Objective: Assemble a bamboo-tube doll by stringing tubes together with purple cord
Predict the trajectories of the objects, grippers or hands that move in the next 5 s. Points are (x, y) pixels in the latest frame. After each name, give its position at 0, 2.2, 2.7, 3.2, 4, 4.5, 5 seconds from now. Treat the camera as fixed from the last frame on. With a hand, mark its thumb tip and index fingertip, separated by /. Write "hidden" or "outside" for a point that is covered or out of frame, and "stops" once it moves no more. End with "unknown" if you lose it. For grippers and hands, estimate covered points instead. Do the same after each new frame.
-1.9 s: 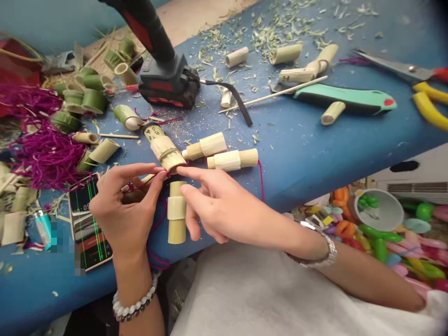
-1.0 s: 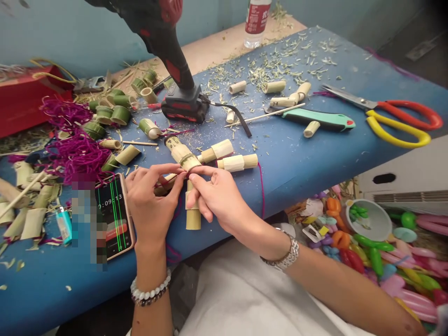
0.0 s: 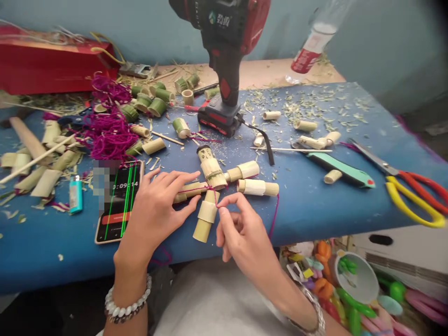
stepped bamboo tube: (206, 216) (206, 216) (219, 231) (165, 327) hidden hidden hidden
purple cord strand: (216, 201) hidden (266, 218) (226, 198) (235, 195) (269, 204) (282, 210)
left hand: (197, 193)/(202, 176) (191, 212)/(185, 205) (210, 244)/(214, 245) (187, 275)/(184, 287) (189, 187)/(208, 177) (181, 185)/(202, 180) (184, 186)/(203, 180)

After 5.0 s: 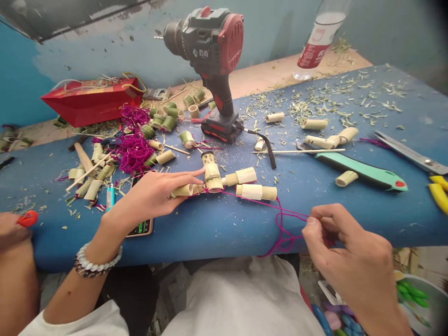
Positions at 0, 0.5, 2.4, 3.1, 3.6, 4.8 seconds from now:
stepped bamboo tube: hidden hidden (211, 229) (200, 228) stops
purple cord strand: (283, 216) (275, 226) (242, 216) (242, 216) (232, 210) (231, 212)
left hand: (185, 191)/(202, 186) (205, 197)/(217, 180) (206, 236)/(222, 230) (189, 236)/(195, 236) (200, 225)/(203, 213) (182, 226)/(190, 222)
right hand: (312, 218)/(309, 226) (296, 242)/(300, 255) (394, 325)/(357, 287) (236, 251)/(225, 249) (232, 222)/(232, 216) (234, 220)/(236, 228)

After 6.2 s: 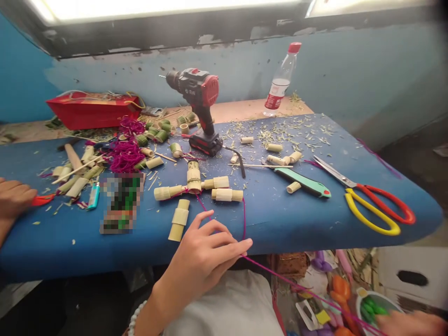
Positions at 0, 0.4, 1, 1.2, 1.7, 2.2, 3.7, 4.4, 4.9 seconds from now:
stepped bamboo tube: (179, 219) (179, 219) (180, 214) (174, 225) (150, 242) (177, 223) (174, 218) (179, 229) (173, 231)
purple cord strand: (280, 276) (285, 273) (249, 229) (237, 221) (211, 216) hidden (207, 210) (191, 229) (210, 206)
left hand: (238, 247)/(253, 245) (228, 243)/(240, 239) (188, 213)/(174, 201) (182, 224)/(178, 217) (167, 241)/(149, 224) (179, 226)/(154, 212) (172, 230)/(164, 219) (170, 233)/(169, 225) (172, 234)/(164, 224)

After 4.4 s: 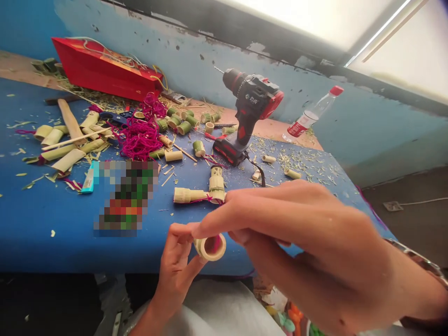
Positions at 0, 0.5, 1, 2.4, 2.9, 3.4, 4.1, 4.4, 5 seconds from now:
stepped bamboo tube: (209, 245) (208, 248) hidden (242, 231) (224, 268) (207, 255) (207, 235) (207, 225) (211, 219)
purple cord strand: (216, 245) (231, 216) (217, 209) (212, 243) (190, 279) (170, 312) (189, 270) (194, 265) (197, 273)
right hand: (239, 233)/(198, 251) (241, 258)/(214, 266) (229, 256)/(218, 262) (251, 241)/(254, 270) (232, 269)/(249, 287) (207, 254)/(219, 267) (217, 249)/(200, 237) (209, 240)/(199, 228) (213, 231)/(202, 220)

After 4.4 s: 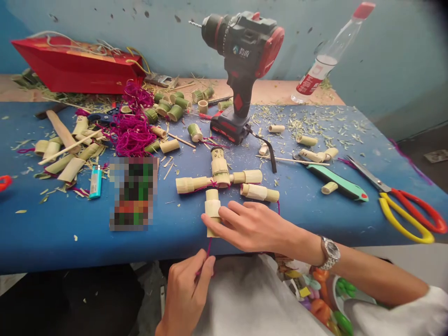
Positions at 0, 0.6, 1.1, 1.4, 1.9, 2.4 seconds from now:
stepped bamboo tube: (213, 212) (217, 205) (217, 205) (220, 205) (222, 206) (219, 202)
purple cord strand: (209, 250) (214, 256) (212, 252) (215, 246) (224, 234) (217, 235)
left hand: (209, 256)/(210, 277) (210, 276)/(213, 294) (213, 275)/(211, 291) (206, 282)/(205, 265) (217, 228)/(224, 210) (214, 221)/(222, 205)
right hand: (217, 227)/(206, 216) (222, 216)/(208, 207) (227, 215)/(206, 208) (249, 228)/(233, 223) (219, 246)/(225, 242) (215, 245)/(214, 251)

